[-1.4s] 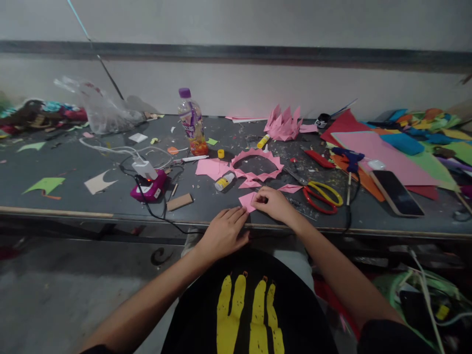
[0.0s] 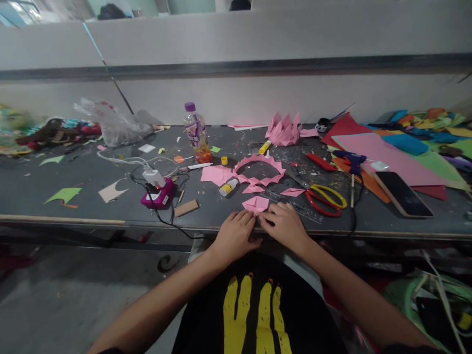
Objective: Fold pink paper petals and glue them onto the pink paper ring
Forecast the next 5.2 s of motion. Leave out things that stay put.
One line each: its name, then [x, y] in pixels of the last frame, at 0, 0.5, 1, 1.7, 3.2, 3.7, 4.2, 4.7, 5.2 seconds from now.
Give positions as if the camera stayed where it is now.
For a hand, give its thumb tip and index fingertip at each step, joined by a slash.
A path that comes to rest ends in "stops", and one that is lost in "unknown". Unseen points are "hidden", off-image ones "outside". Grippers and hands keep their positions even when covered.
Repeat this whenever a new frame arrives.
left hand: [259, 241]/[257, 221] [253, 238]/[254, 220] [251, 213]/[253, 211] [257, 217]/[257, 213] [257, 216]/[255, 214] [256, 216]/[256, 210] [257, 216]/[254, 205] [257, 216]/[254, 205] [257, 216]/[250, 198]
right hand: [262, 217]/[259, 218] [267, 212]/[264, 218] [268, 209]/[269, 217] [258, 202]/[254, 195] [258, 202]/[253, 202] [261, 206]/[254, 204] [260, 211]/[253, 212] stops

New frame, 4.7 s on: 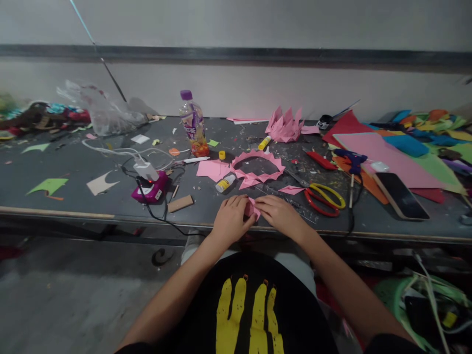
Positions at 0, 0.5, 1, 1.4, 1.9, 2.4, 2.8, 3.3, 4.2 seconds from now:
left hand: [254, 214]/[251, 203] [255, 213]/[247, 195] [255, 213]/[251, 199] [255, 213]/[253, 202] [255, 213]/[255, 205] [254, 212]/[254, 205] [254, 212]/[257, 201] [255, 216]/[257, 201] [258, 236]/[258, 215]
right hand: [259, 210]/[250, 209] [258, 210]/[250, 208] [258, 209]/[250, 207] [257, 209]/[250, 207] [262, 208]/[259, 211] [269, 204]/[261, 201] [265, 208]/[262, 212] [260, 206]/[261, 209] [261, 203]/[259, 207]

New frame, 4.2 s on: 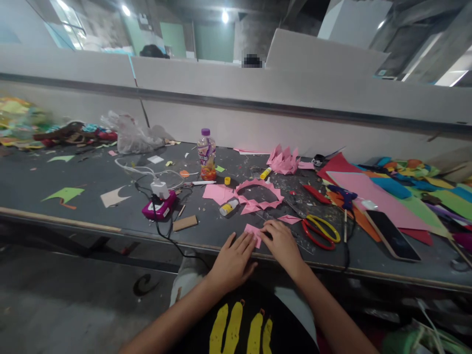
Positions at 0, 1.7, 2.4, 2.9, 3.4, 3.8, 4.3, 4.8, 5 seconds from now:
left hand: [258, 265]/[258, 242] [255, 260]/[257, 242] [245, 263]/[252, 245] [247, 240]/[249, 241] [249, 239]/[248, 236] [248, 240]/[257, 236] [249, 242]/[254, 231] [248, 240]/[253, 230] [248, 238]/[254, 228]
right hand: [262, 230]/[260, 234] [284, 277]/[260, 262] [261, 250]/[254, 242] [262, 233]/[257, 236] [261, 235]/[252, 229] [261, 235]/[254, 224] [260, 239]/[257, 224] [259, 240]/[253, 231] [259, 240]/[253, 231]

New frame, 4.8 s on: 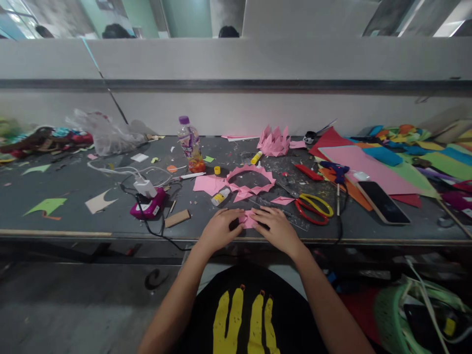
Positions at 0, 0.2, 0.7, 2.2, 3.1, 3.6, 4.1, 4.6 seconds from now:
left hand: [242, 226]/[247, 216] [242, 224]/[247, 214] [240, 223]/[245, 215] [250, 248]/[254, 232] [250, 247]/[254, 230] [252, 251]/[255, 230] [254, 251]/[254, 229] [256, 252]/[255, 229]
right hand: [254, 224]/[247, 217] [254, 224]/[247, 217] [254, 226]/[250, 224] [260, 223]/[262, 226] stops

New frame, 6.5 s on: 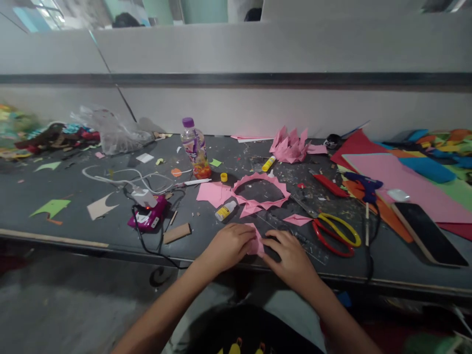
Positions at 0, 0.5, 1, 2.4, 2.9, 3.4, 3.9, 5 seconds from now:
small folded pink paper: [254, 242] [258, 248] [262, 245] [262, 249] stops
left hand: [251, 243]/[259, 238] [252, 246]/[255, 242] [259, 251]/[258, 239] [256, 240]/[257, 237] [255, 236]/[256, 229] [258, 241]/[259, 238] [259, 243]/[261, 237] [253, 241]/[259, 234]
right hand: [262, 252]/[258, 245] [268, 244]/[267, 242] [269, 239]/[265, 240] [270, 244]/[262, 243] [269, 245]/[262, 244] [269, 245]/[262, 245] [271, 247]/[263, 247] [274, 246]/[266, 249]

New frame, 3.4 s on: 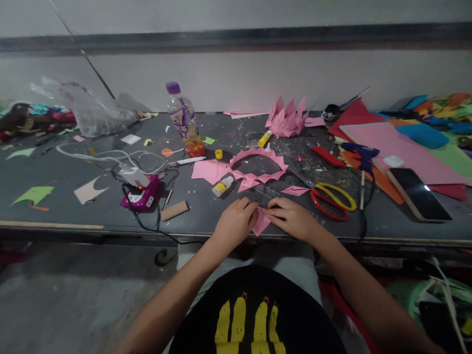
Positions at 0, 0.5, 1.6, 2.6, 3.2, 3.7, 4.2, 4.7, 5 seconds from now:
left hand: [256, 213]/[257, 210] [257, 214]/[259, 210] [252, 214]/[257, 207] [260, 217]/[263, 215] [251, 211]/[252, 211] [252, 213]/[252, 209] [252, 213]/[253, 212] [251, 217]/[258, 212] [254, 222]/[256, 217]
right hand: [267, 216]/[260, 217] [269, 216]/[262, 218] [273, 216]/[265, 219] [271, 214]/[263, 215] [269, 210]/[272, 219] [266, 212]/[256, 210] [265, 211]/[255, 210] [261, 229]/[260, 224] [272, 221]/[269, 224]

